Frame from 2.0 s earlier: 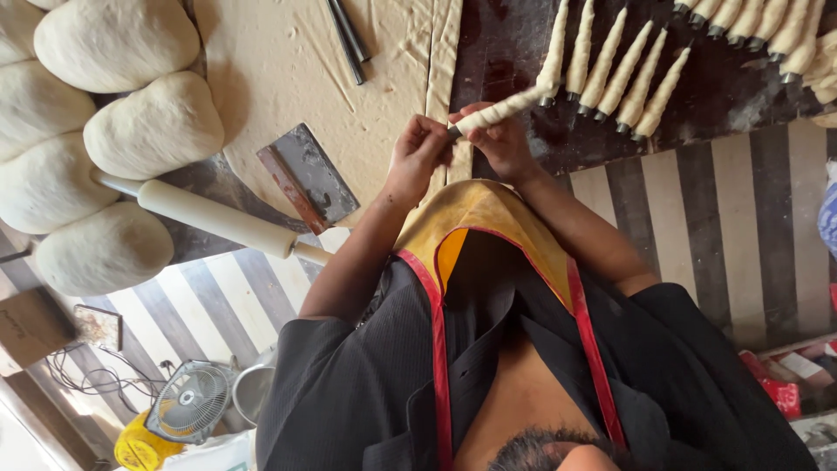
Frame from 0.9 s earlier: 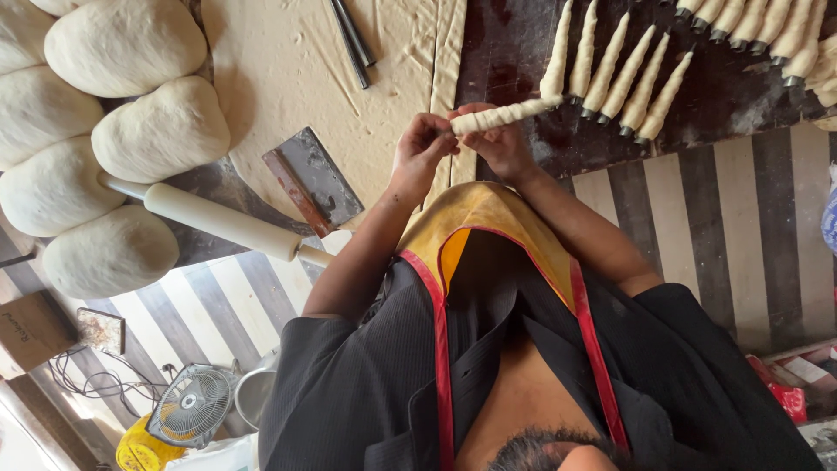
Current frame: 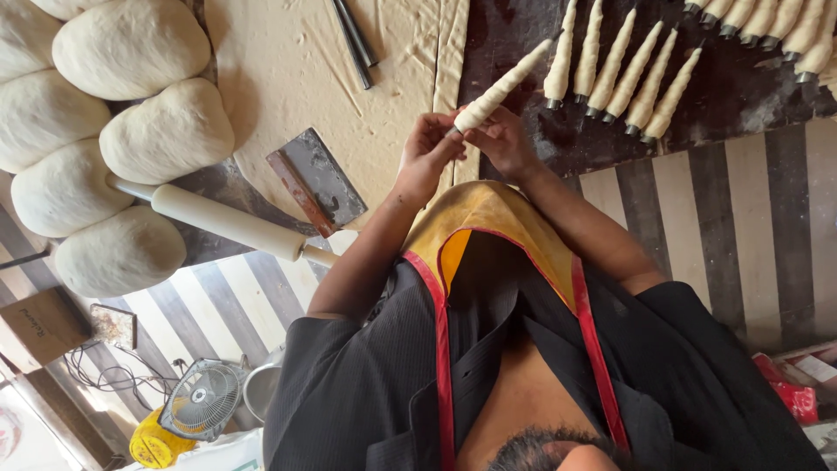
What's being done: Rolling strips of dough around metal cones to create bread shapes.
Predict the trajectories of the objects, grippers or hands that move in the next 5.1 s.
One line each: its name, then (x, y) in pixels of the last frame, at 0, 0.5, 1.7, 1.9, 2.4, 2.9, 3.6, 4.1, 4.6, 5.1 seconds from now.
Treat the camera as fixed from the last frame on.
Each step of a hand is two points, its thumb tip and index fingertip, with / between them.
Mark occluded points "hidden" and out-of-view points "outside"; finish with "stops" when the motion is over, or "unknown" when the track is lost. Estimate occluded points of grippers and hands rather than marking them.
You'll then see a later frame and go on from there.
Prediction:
dough-wrapped metal cone: (500, 90) (508, 102) (458, 51) (516, 59) outside outside stops
metal cone mold: (353, 48) (353, 48) (353, 48) (353, 48) (353, 48) (353, 48) (335, 69) (323, 83) (448, 115) (471, 134)
long dough strip: (452, 59) (452, 59) (452, 59) (452, 59) (452, 59) (452, 59) (440, 169) (441, 149) (453, 146) (470, 131)
left hand: (454, 133)/(449, 126) (449, 129)/(445, 126) (438, 94)/(429, 77) (468, 103)/(460, 85) (510, 74)/(495, 47) (456, 120)/(446, 102) (344, 101)/(330, 98) (346, 90)/(334, 72) (418, 138)/(421, 123) (444, 154)/(446, 140)
right hand: (466, 134)/(459, 113) (467, 133)/(460, 118) (458, 152)/(449, 139) (466, 126)/(457, 110) (524, 106)/(529, 78) (523, 140)/(515, 134) (461, 126)/(462, 121) (477, 111)/(468, 105) (474, 105)/(466, 89) (486, 86)/(473, 68)

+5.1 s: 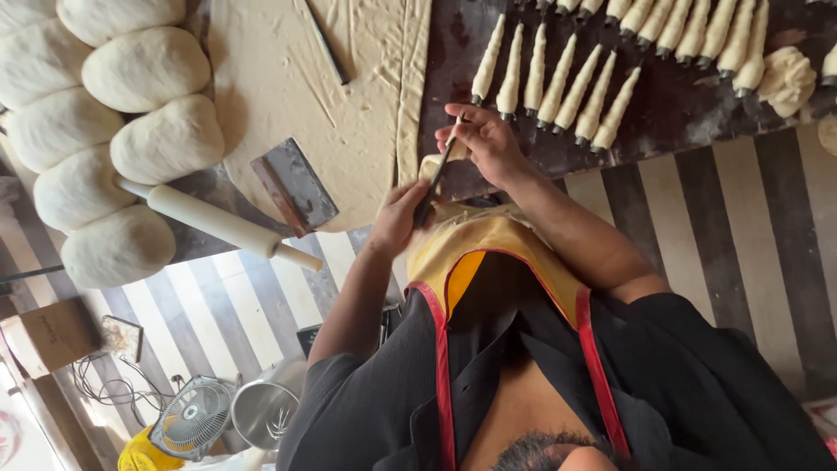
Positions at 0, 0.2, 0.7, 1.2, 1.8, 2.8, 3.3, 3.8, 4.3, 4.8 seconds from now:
metal cone mold: (441, 167) (433, 138) (424, 137) (441, 131) (450, 137) (459, 145) (458, 141) (460, 140) (462, 142) (469, 136)
long dough strip: (435, 165) (441, 149) (443, 161) (442, 168) (442, 174) (443, 182) (442, 179) (446, 165) (455, 148) (464, 140)
left hand: (423, 186)/(426, 173) (411, 169)/(416, 158) (407, 163)/(416, 154) (412, 163)/(424, 155) (403, 154)/(404, 150) (407, 156)/(410, 149) (412, 155)/(419, 153) (411, 159)/(413, 159) stops
right hand: (458, 125)/(447, 110) (458, 111)/(445, 110) (458, 115)/(444, 108) (459, 121)/(446, 115) (458, 133)/(453, 115) (451, 147)/(445, 134) (449, 147)/(441, 136) (445, 155)/(439, 139) stops

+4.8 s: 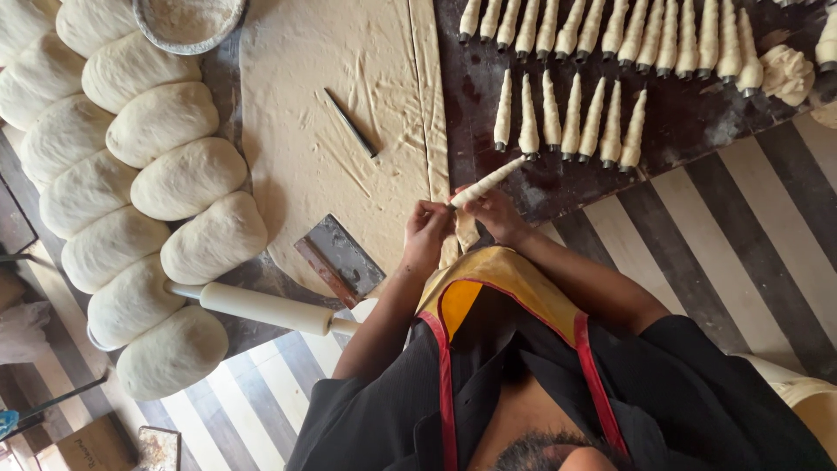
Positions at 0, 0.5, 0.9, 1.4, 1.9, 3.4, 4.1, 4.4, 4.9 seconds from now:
metal cone mold: (488, 182) (489, 183) (495, 189) (488, 181) (483, 178) (474, 195) (486, 176) (504, 150) (481, 100)
long dough strip: (484, 186) (486, 185) (493, 191) (485, 183) (482, 180) (474, 195) (486, 176) (504, 150) (481, 100)
small dough scrap: hidden hidden hidden hidden hidden hidden (481, 226) (473, 233) (459, 246)
left hand: (442, 210)/(444, 212) (442, 208)/(449, 208) (453, 215)/(450, 213) (449, 212)/(448, 210) (446, 209)/(445, 208) (473, 213)/(453, 179) (473, 195)/(465, 185) (503, 178)/(491, 156) (488, 107)/(480, 102)
right hand: (465, 206)/(457, 192) (465, 207)/(457, 195) (467, 211)/(462, 197) (466, 209)/(460, 199) (463, 207)/(458, 203) (458, 228)/(452, 216) (478, 215)/(470, 206) (493, 197)/(484, 196) (521, 143)/(520, 122)

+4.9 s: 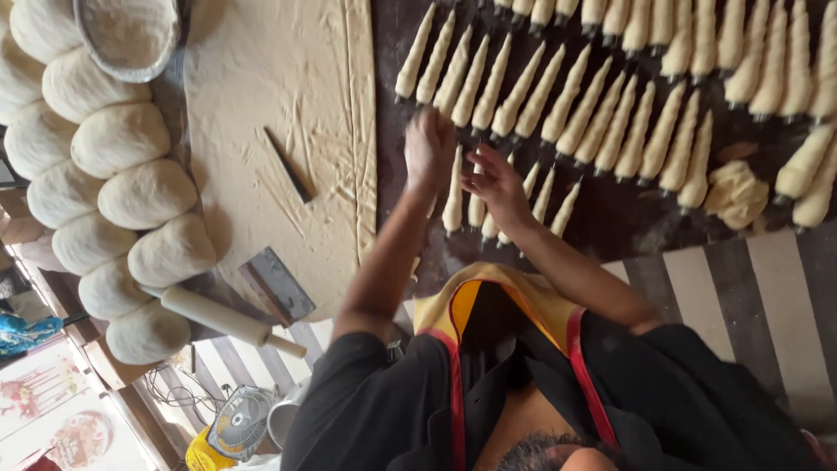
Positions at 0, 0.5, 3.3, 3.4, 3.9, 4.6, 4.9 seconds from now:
metal cone mold: (441, 114) hidden hidden hidden hidden hidden outside
metal cone mold: (288, 165) (288, 165) (337, 226) (340, 212) (312, 228) (306, 211) (296, 224)
long dough strip: (441, 114) hidden hidden hidden hidden hidden outside
long dough strip: (362, 118) (362, 118) (362, 118) (362, 118) (362, 118) (300, 32) (354, 153)
left hand: (448, 123)/(439, 116) outside (342, 248)/(332, 221) (340, 250)/(332, 223) (325, 259)/(323, 244) (325, 242)/(325, 227) (309, 239)/(306, 228)
right hand: (474, 175)/(478, 147) (515, 178)/(511, 165) (792, 273)/(796, 268) (769, 278)/(774, 269) (554, 80)/(554, 82) (274, 31)/(271, 8) (373, 205)/(363, 200)

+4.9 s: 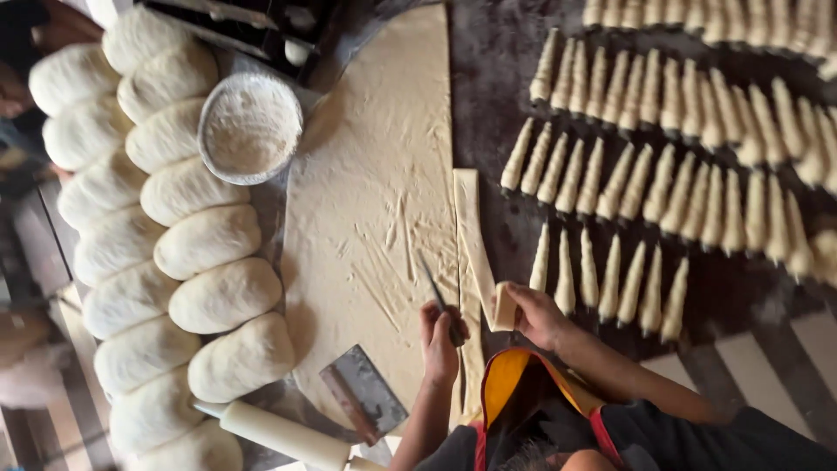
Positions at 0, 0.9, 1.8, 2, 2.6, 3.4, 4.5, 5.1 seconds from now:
metal cone mold: (438, 296) (474, 331) (499, 383) (501, 366) (500, 376) (508, 362) (507, 362) (515, 357)
long dough strip: (473, 249) (489, 269) (491, 269) (490, 268) (484, 267) (486, 268) (490, 274) (494, 288)
left hand: (444, 315)/(442, 304) (472, 364)/(476, 349) (484, 393)/(496, 394) (481, 393)/(489, 381) (481, 396)/(496, 396) (479, 393)/(491, 383) (467, 373)/(472, 370) (461, 367)/(475, 371)
right hand: (514, 279)/(495, 281) (502, 367)/(493, 365) (520, 352)/(511, 332) (523, 348)/(508, 334) (517, 350)/(504, 336) (512, 358)/(502, 347) (511, 368)/(503, 348) (506, 372)/(499, 349)

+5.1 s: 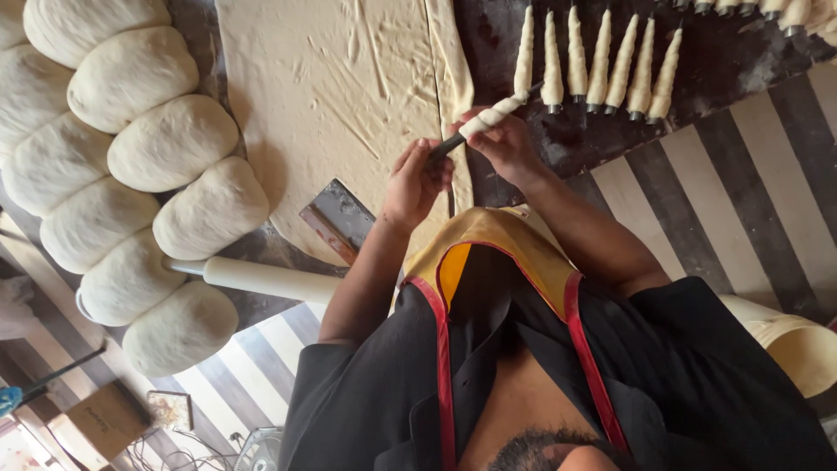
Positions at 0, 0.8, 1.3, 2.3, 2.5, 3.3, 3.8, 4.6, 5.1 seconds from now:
metal cone mold: (481, 123) (490, 118) (474, 168) (336, 43) (340, 29) (500, 135) (482, 145) stops
long dough strip: (458, 79) (454, 76) (459, 91) (457, 98) (457, 99) (459, 156) (459, 155) (462, 164) (463, 168)
left hand: (422, 144)/(438, 146) (429, 144)/(433, 141) (407, 185)/(406, 174) (224, 167)/(207, 139) (223, 168)/(209, 137) (418, 164)/(417, 152) (419, 165)/(427, 162) (432, 168)/(436, 163) (437, 170)/(438, 165)
right hand: (471, 138)/(463, 117) (464, 142)/(457, 120) (460, 169)/(450, 157) unknown

